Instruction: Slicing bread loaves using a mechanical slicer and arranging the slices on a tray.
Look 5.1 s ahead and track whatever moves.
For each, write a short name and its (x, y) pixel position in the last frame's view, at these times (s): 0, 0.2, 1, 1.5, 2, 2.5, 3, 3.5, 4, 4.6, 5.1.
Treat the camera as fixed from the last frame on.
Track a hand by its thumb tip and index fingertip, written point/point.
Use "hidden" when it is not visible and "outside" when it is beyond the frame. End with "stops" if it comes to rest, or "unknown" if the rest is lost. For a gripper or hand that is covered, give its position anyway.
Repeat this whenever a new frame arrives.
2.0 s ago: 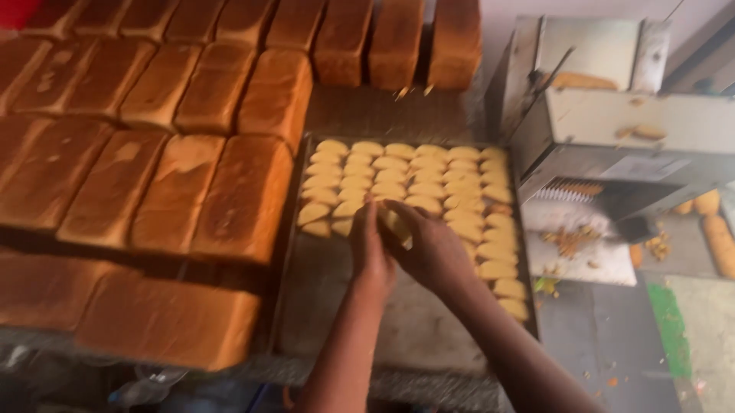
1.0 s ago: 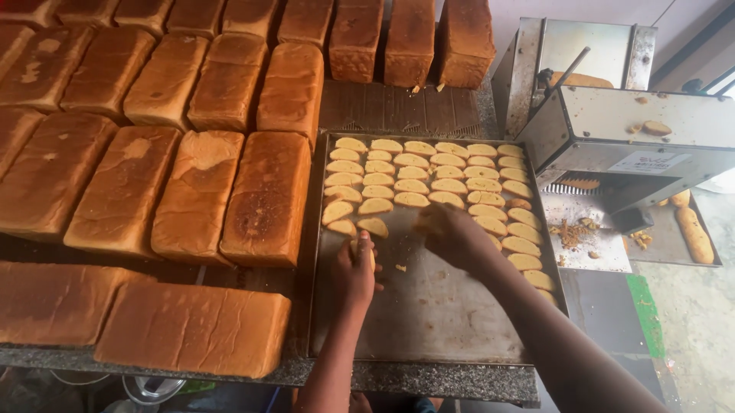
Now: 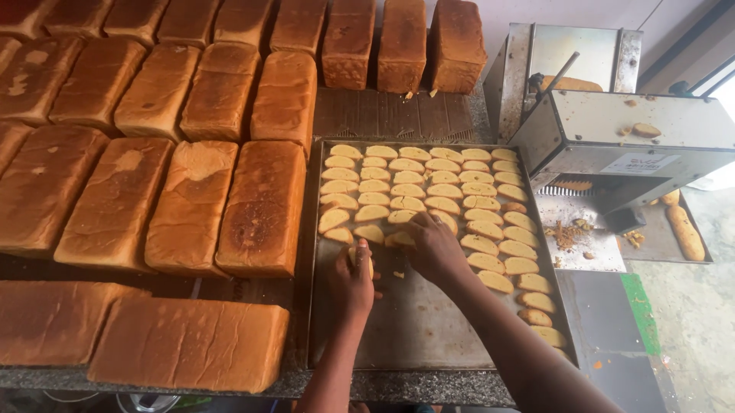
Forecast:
small stack of bread slices: (359, 259) (360, 261) (369, 266) (387, 267) (372, 271) (383, 269) (382, 267) (374, 267) (341, 246) stops
left hand: (364, 242)/(371, 253) (365, 242)/(370, 253) (363, 248)/(367, 252) (376, 256)/(385, 246) (373, 256)/(382, 259) (394, 268)/(388, 257) (387, 268)/(389, 256) (358, 264)/(360, 248) (349, 283)/(328, 257) (354, 280)/(344, 268) (339, 281)/(329, 276)
right hand: (405, 248)/(394, 229) (405, 244)/(400, 223) (396, 280)/(395, 268) (383, 278)/(382, 257) (405, 275)/(408, 254) (411, 280)/(410, 256) (411, 290)/(410, 263) (364, 272)/(367, 251) (344, 261)/(340, 237) (373, 249)/(374, 219) (633, 149)/(654, 124)

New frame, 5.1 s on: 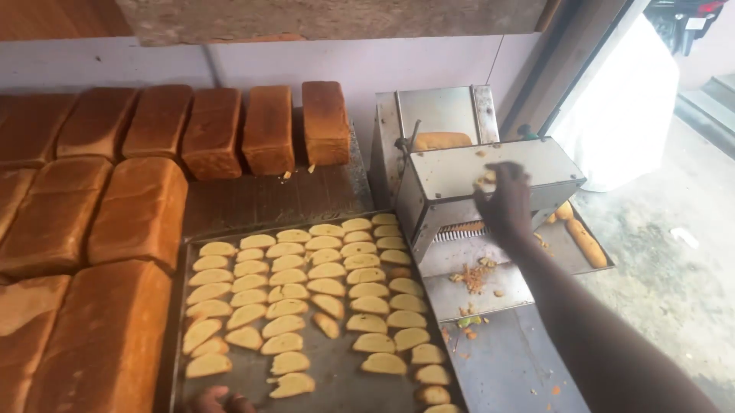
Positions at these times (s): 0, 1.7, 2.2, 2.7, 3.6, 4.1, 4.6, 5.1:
long bread roll with dark specks: (586, 242) (586, 242) (586, 242) (586, 242) (566, 237) (565, 240) (571, 237) (590, 157)
right hand: (475, 191)/(483, 167) (400, 322)/(403, 297) (594, 265)/(589, 258) (619, 228)/(615, 226) (560, 237)/(577, 224) (564, 240)/(571, 228) (568, 238)/(566, 220) (591, 164)/(597, 144)

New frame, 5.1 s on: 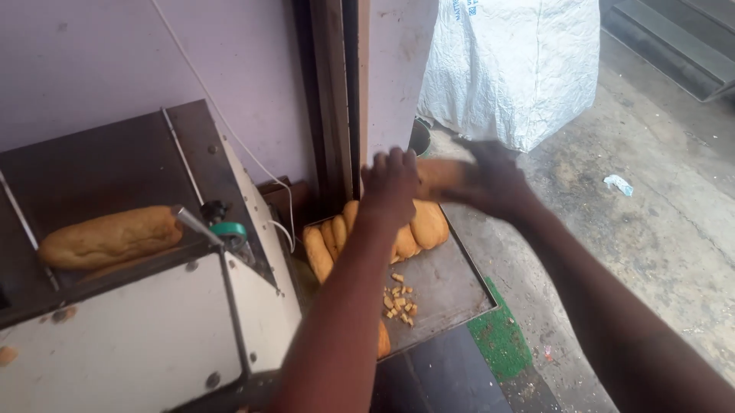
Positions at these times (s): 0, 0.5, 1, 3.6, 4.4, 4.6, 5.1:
long bread roll with dark specks: (442, 180) (256, 72) (112, 139) hidden hidden hidden hidden
left hand: (404, 202)/(408, 161) (226, 118)/(190, 46) (115, 178)/(35, 146) unknown
right hand: (434, 202)/(450, 154) (292, 82)/(336, 48) (153, 139)/(182, 99) (346, 337)/(356, 334) (357, 319)/(360, 318) (351, 332)/(352, 338) (310, 367)/(304, 362)

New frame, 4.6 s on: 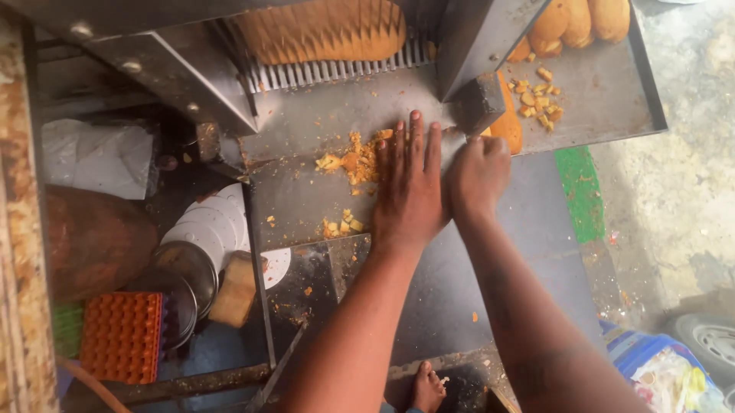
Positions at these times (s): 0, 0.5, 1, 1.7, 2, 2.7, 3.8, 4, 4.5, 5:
long golden bread roll: (325, 31) (325, 31) (325, 31) (303, 32) (306, 41) (305, 46) (307, 52) (310, 55) (307, 49) (305, 40)
left hand: (437, 173)/(434, 122) (389, 156)/(380, 107) (298, 94)/(256, 57) (301, 100)/(252, 62) (307, 103)/(256, 66) (302, 108)/(255, 74) (314, 104)/(254, 77) (314, 104)/(256, 77) (301, 101)/(247, 72) (298, 90)/(241, 61)
right hand: (477, 142)/(467, 151) (449, 151)/(444, 142) (434, 152)/(432, 143) (373, 88)/(405, 40) (371, 88)/(406, 43) (363, 91)/(402, 40) (360, 95)/(404, 48) (360, 95)/(406, 49) (361, 87)/(405, 43) (361, 80)/(403, 36)

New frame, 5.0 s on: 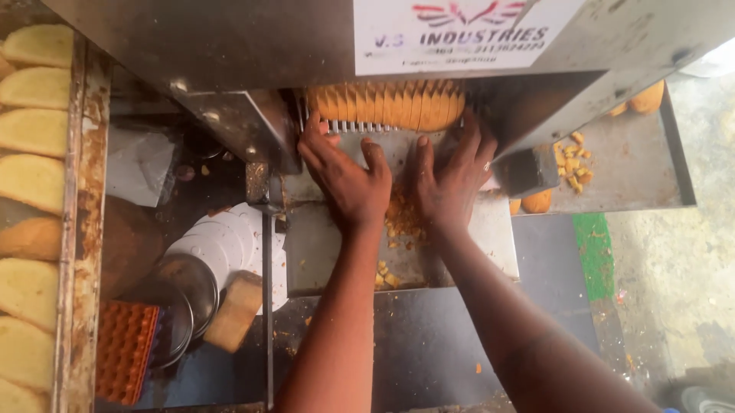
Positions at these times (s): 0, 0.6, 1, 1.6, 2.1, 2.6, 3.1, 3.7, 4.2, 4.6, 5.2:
long golden bread roll: (387, 106) (381, 104) (382, 107) (382, 107) (380, 110) (378, 113) (378, 116) stops
left hand: (362, 144)/(316, 112) (363, 140)/(311, 111) (366, 142)/(313, 112) (369, 145)/(313, 113) (364, 154)/(313, 114) (363, 153)/(312, 117) (345, 132)/(310, 118) (344, 132)/(305, 120) (351, 142)/(305, 124) (358, 140)/(306, 126) (355, 140)/(305, 119)
right hand: (423, 142)/(469, 108) (423, 134)/(466, 103) (422, 137)/(463, 107) (422, 138)/(466, 109) (421, 140)/(462, 109) (418, 141)/(462, 110) (412, 138)/(459, 116) (410, 137)/(459, 112) (410, 138)/(461, 114) (409, 140)/(461, 105) (403, 141)/(461, 111)

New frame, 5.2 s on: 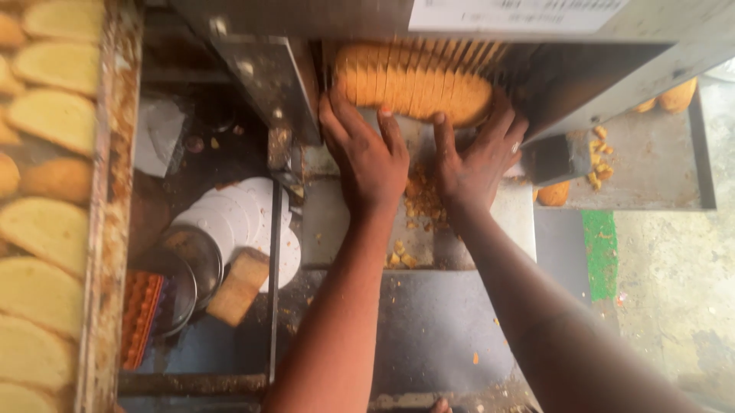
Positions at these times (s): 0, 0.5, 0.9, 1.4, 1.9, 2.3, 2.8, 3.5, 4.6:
long golden bread roll: (413, 89) (414, 99) (417, 104) (422, 107) (413, 103) stops
left hand: (387, 110)/(336, 83) (383, 117)/(337, 86) (382, 123)/(345, 79) (401, 120)/(365, 84) (411, 121)/(373, 82) (409, 120)/(381, 84) (411, 121)/(380, 86) stops
right hand: (436, 116)/(501, 87) (445, 128)/(505, 102) (442, 130)/(500, 109) (449, 141)/(477, 104) (428, 153)/(434, 100) (425, 148)/(432, 99) stops

